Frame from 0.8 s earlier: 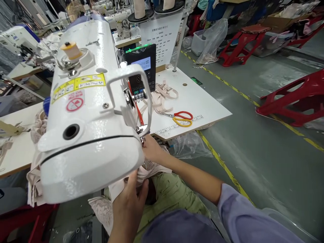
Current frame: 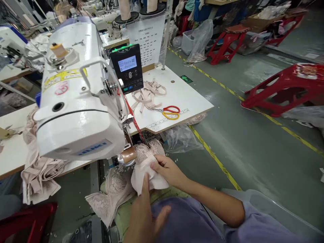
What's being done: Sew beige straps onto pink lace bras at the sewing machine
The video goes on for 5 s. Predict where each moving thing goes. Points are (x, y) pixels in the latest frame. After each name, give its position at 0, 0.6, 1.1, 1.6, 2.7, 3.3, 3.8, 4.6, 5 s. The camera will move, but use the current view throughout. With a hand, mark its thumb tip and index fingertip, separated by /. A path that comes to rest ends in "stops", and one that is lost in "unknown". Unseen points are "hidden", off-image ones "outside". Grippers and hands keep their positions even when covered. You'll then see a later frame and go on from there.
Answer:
pink lace bra: (148, 165) (145, 163) (142, 164) (145, 161) (138, 169) (137, 172) (135, 171) (136, 175) (143, 174)
red and yellow scissors: (167, 112) (167, 112) (167, 112) (167, 112) (154, 181) (157, 185) (148, 184) (166, 125) (165, 111)
left hand: (162, 204)/(147, 177) (143, 174)/(147, 187) (138, 179)/(143, 185) (138, 175)/(139, 185) (130, 178)/(135, 183) (123, 179)/(129, 184) (124, 180)/(126, 190) (126, 180)/(132, 186) (129, 186)/(130, 177)
right hand: (149, 164)/(150, 169) (146, 179)/(151, 179) (142, 179)/(139, 173) (145, 171)/(143, 170) (158, 188)/(152, 178) (163, 197)/(154, 182) (148, 191)/(144, 180) (158, 145)/(155, 137) (149, 155)/(151, 158)

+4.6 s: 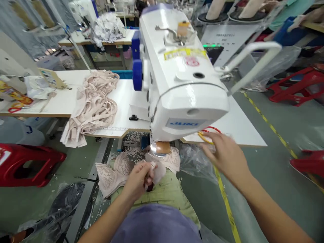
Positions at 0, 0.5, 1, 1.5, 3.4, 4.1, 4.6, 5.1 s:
pink lace bra: (163, 164) (167, 167) (167, 170) (161, 163) (160, 153) (165, 150) (166, 149) (180, 159)
red and yellow scissors: (208, 135) (212, 122) stops
left hand: (153, 164)/(155, 172) (152, 170)/(152, 163) (160, 166)/(170, 170) (173, 195)/(162, 159) (157, 161)/(156, 145) (159, 160)/(159, 144) (160, 161)/(153, 141) (182, 197)/(175, 168)
right hand: (196, 150)/(193, 141) (180, 154)/(179, 158) (181, 158)/(174, 162) (172, 153)/(167, 155) (166, 128)/(164, 127) (175, 133)/(172, 133) (172, 144)/(174, 143) (182, 163)/(177, 168)

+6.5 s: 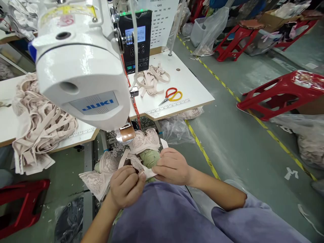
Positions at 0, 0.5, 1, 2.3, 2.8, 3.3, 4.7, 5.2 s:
pink lace bra: (142, 148) (146, 151) (162, 136) (159, 168) (152, 148) (151, 148) (136, 148) (134, 154)
beige strap: hidden hidden hidden hidden (146, 83) hidden (130, 135) (129, 136)
right hand: (153, 173)/(153, 173) (151, 158)/(147, 162) unknown

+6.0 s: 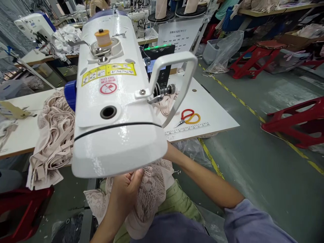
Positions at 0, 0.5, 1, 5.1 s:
pink lace bra: (151, 189) (151, 190) (155, 183) (180, 207)

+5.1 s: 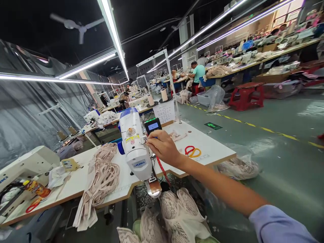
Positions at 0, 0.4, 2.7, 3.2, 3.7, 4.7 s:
black thread snips on red ribbon: (169, 184) (169, 184) (169, 184) (196, 194) (236, 208) (169, 194)
right hand: (149, 144)/(147, 144) (161, 152)/(161, 157) (180, 192)/(189, 199) unknown

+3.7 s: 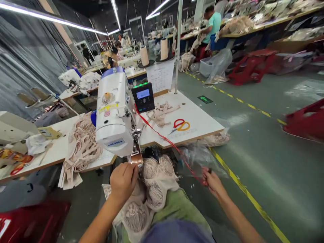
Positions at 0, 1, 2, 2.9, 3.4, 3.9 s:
black thread snips on red ribbon: (207, 175) (148, 169) (138, 155) (146, 172) (155, 152) (155, 152)
left hand: (136, 168)/(136, 167) (130, 161)/(130, 163) (130, 155)/(129, 161) (138, 165)/(138, 168) (135, 161)/(136, 166) (133, 157)/(133, 163)
right hand: (194, 166)/(193, 166) (150, 164)/(145, 171) (134, 154)/(132, 153) (147, 165)/(146, 174) (164, 158)/(163, 160) (183, 170)/(184, 165)

